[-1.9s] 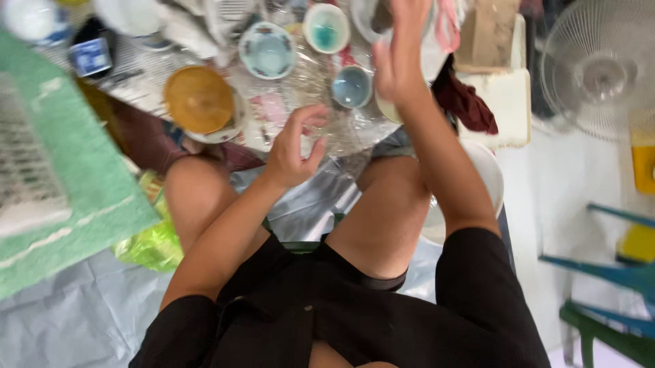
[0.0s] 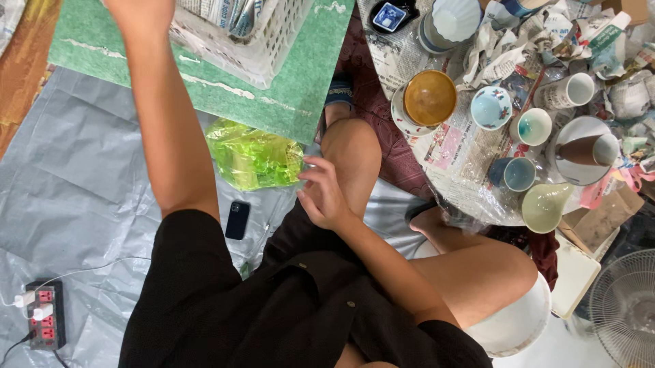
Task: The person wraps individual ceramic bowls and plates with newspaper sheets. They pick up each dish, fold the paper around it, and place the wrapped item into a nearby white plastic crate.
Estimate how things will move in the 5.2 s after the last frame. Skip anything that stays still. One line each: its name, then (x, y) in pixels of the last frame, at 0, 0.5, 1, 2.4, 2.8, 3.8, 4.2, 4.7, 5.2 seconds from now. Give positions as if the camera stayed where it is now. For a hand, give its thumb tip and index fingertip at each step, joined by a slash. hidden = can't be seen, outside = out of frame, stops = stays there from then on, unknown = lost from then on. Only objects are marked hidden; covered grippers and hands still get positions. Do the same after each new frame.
newspaper sheet: hidden (433, 172) (511, 188) (505, 186) (507, 171) (382, 186) (343, 203) (360, 205) (386, 199)
right hand: (300, 192)/(303, 175) (452, 201)/(435, 172) (487, 205)/(487, 205) (514, 206)/(505, 217) (520, 198)/(542, 195) (446, 240)/(443, 241) (396, 239)/(403, 234) (406, 236)/(406, 233) (439, 226)/(436, 225)

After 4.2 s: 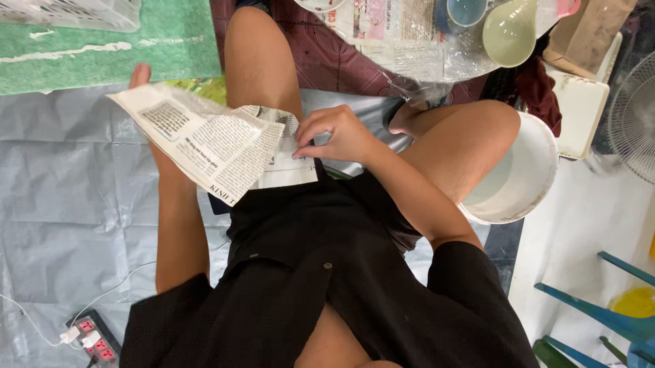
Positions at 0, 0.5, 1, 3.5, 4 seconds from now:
newspaper sheet: (220, 141) (238, 136) (266, 118) (260, 107) (254, 106)
white scalloped bowl with blue rim: hidden hidden hidden outside (268, 105)
left hand: (201, 110)/(150, 83) (219, 130)/(102, 163) (200, 91)/(192, 83) (208, 107)/(209, 101) (205, 111)/(208, 107)
right hand: (300, 155)/(304, 148) (308, 148)/(303, 145) (342, 123)/(334, 124) (283, 14)/(270, 1) (288, 143)/(262, 136)

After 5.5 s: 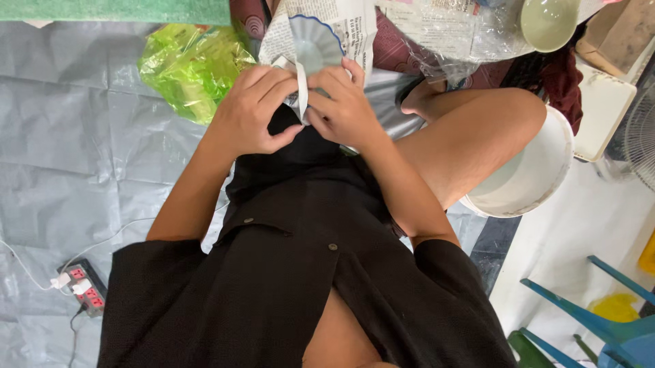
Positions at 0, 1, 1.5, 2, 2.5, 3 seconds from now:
newspaper sheet: (317, 46) (310, 48) (295, 57) (290, 80) (294, 70) (286, 74)
white scalloped bowl with blue rim: (311, 51) (313, 45) (287, 43) hidden hidden hidden
left hand: (297, 122)/(298, 85) (307, 102)/(301, 81) (259, 47)/(254, 30) (305, 66)/(309, 50) (295, 56)/(302, 48) (284, 47)/(287, 33)
right hand: (312, 109)/(305, 99) (328, 87)/(329, 81) (309, 109)/(292, 102) (312, 116)/(297, 111) (315, 111)/(302, 93) (303, 101)/(296, 86)

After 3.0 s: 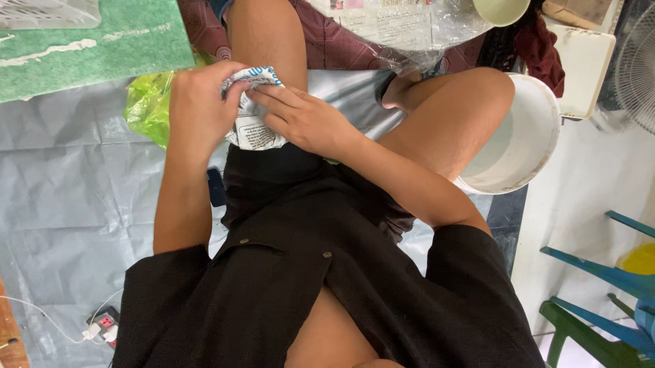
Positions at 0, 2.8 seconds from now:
left hand: (248, 83)/(248, 70) outside

